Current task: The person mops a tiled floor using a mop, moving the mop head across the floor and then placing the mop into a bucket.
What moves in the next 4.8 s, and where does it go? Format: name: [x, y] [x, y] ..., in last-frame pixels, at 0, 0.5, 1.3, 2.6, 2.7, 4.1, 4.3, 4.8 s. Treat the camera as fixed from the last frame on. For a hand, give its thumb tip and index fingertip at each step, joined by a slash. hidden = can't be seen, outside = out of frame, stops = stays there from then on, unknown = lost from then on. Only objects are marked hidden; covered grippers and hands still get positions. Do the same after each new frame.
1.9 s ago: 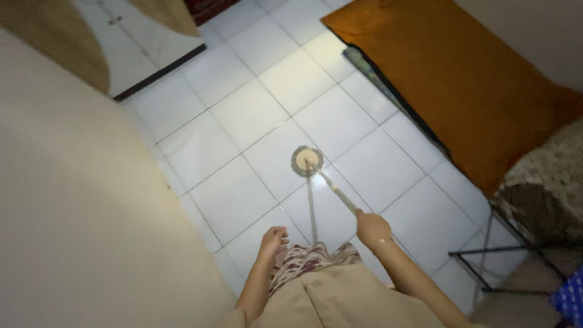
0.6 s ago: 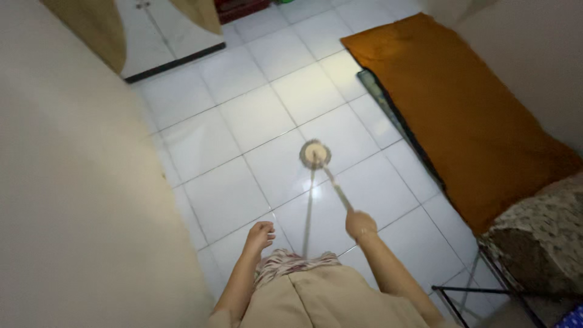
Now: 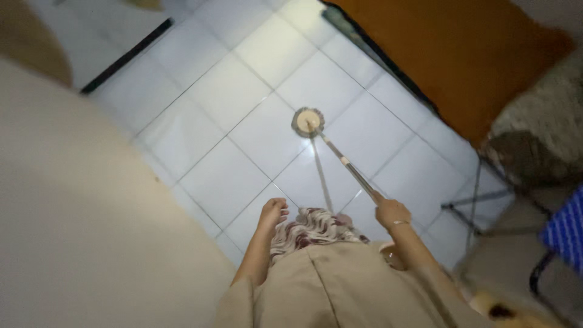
spin mop with round head: [344, 160] [371, 233] [368, 218] [315, 169] [319, 176] [318, 185] [343, 205] [371, 238]
left hand: [282, 200]/[285, 200] [311, 220]/[314, 219] [325, 237]/[324, 236] [295, 216]/[296, 216] [299, 214]/[301, 215] [311, 228]/[313, 228] [318, 231]/[317, 230] [326, 240]/[325, 238]
right hand: [383, 207]/[375, 189] [396, 289]/[397, 281] [408, 264]/[406, 251] [357, 209]/[351, 195] [363, 215]/[357, 198] [367, 211]/[358, 201] [402, 230]/[392, 214] [429, 255]/[419, 243]

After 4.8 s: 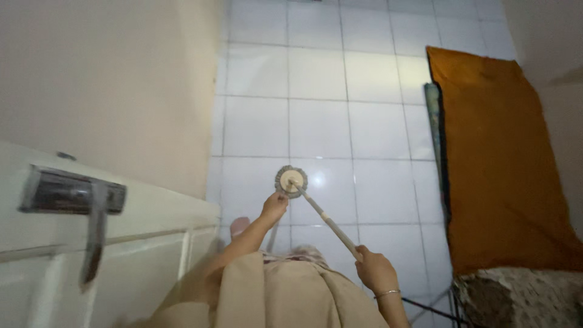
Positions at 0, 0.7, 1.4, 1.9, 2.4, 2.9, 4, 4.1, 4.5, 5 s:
spin mop with round head: [324, 216] [284, 136] [309, 197] [273, 147] [255, 134] [287, 185] [250, 150] [251, 158] [272, 180] [275, 192]
left hand: [287, 200]/[287, 199] [239, 198]/[240, 194] [287, 200]/[286, 201] [252, 186]/[253, 192] [244, 191]/[244, 194] [244, 185]/[239, 186] [225, 203]/[227, 205] [225, 203]/[227, 206] [236, 202]/[223, 205] [256, 212]/[256, 218]
right hand: [358, 261]/[358, 249] [303, 172]/[301, 161] [351, 236]/[347, 226] [301, 166]/[301, 166] [284, 167]/[282, 165] [329, 213]/[327, 204] [277, 179]/[273, 172] [284, 187]/[279, 180] [315, 203]/[309, 196] [312, 214]/[308, 210]

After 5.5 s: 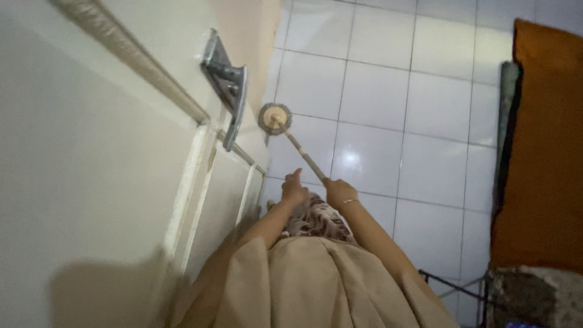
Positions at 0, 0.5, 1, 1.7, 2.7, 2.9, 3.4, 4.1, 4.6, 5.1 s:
spin mop with round head: [302, 151] [360, 198] [352, 165] [369, 190] [379, 155] [393, 198] [385, 254] [401, 216] [399, 246] [438, 193]
left hand: [306, 190]/[299, 169] [377, 249]/[381, 212] [335, 207]/[329, 194] [300, 183]/[300, 183] [300, 186]/[300, 188] [309, 195]/[309, 196] [315, 209]/[314, 211] [304, 195]/[304, 196] [311, 197]/[309, 200] [330, 183]/[327, 183]
right hand: [332, 190]/[325, 181] [402, 250]/[397, 233] [368, 209]/[366, 203] [391, 250]/[398, 241] [391, 202]/[389, 197] [399, 252]/[402, 245] [374, 299]/[375, 297] [393, 262]/[388, 259] [384, 292]/[386, 289] [424, 232]/[421, 229]

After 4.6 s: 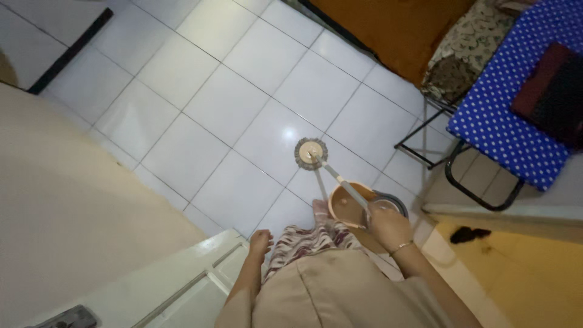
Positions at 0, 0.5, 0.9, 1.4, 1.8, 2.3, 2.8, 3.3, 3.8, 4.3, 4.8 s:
spin mop with round head: [340, 179] [319, 111] [336, 124] [312, 103] [289, 54] [283, 67] [290, 30] outside [274, 7] outside [248, 10]
left hand: [270, 227]/[273, 229] [262, 206]/[263, 206] [271, 157]/[270, 154] [259, 122]/[263, 124] [235, 104]/[240, 107] [244, 92]/[248, 95] [232, 71]/[236, 77] [230, 61]/[234, 66] [234, 44]/[238, 48] [209, 65]/[214, 69] [209, 71]/[215, 75]
right hand: [372, 217]/[372, 212] [348, 141]/[346, 140] [373, 159]/[371, 154] [337, 138]/[339, 133] [305, 85]/[308, 84] [292, 106]/[307, 99] [309, 58]/[313, 61] [288, 17]/[292, 19] [305, 19]/[309, 17] [276, 11]/[280, 11] [277, 21]/[282, 23]

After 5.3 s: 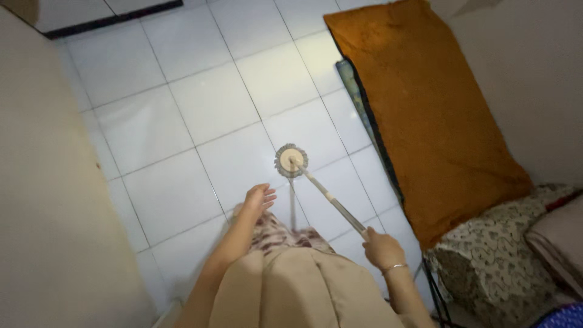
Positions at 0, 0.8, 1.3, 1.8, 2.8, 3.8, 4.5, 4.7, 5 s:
spin mop with round head: [329, 196] [298, 116] [290, 161] [337, 240] [289, 113] [310, 213] [323, 221] [330, 243] [326, 316]
left hand: [267, 185]/[270, 184] [231, 199]/[234, 197] [227, 219]/[230, 217] [275, 225]/[277, 222] [206, 207]/[211, 205] [244, 174]/[248, 176] [251, 211]/[256, 212] [253, 236]/[256, 236] [286, 285]/[287, 285]
right hand: [366, 246]/[370, 232] [311, 154]/[317, 148] [321, 197]/[322, 189] [383, 300]/[385, 284] [304, 152]/[307, 149] [327, 285]/[335, 263] [310, 260]/[310, 256] [314, 291]/[317, 282] outside

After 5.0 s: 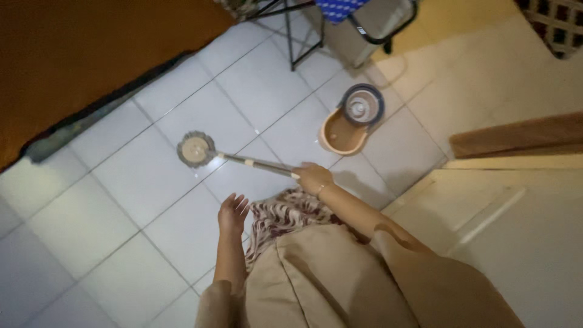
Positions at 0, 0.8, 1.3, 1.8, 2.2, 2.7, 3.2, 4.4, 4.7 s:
spin mop with round head: [249, 162] [294, 137] [305, 143] [320, 118] [323, 113] [331, 102] [312, 80] [316, 78] [319, 76]
left hand: [231, 197]/[235, 193] [322, 158]/[321, 149] [329, 151]/[326, 147] [342, 133]/[334, 130] [346, 129]/[343, 123] [355, 118]/[351, 113] [339, 97]/[332, 89] [344, 90]/[335, 83] [337, 90]/[332, 83]
right hand: [298, 180]/[292, 171] [346, 161]/[344, 152] [356, 135]/[353, 125] [370, 102]/[365, 94] [378, 93]/[371, 86] [383, 81]/[378, 78] [375, 72]/[363, 64] [380, 56]/[369, 53] [384, 54]/[376, 47]

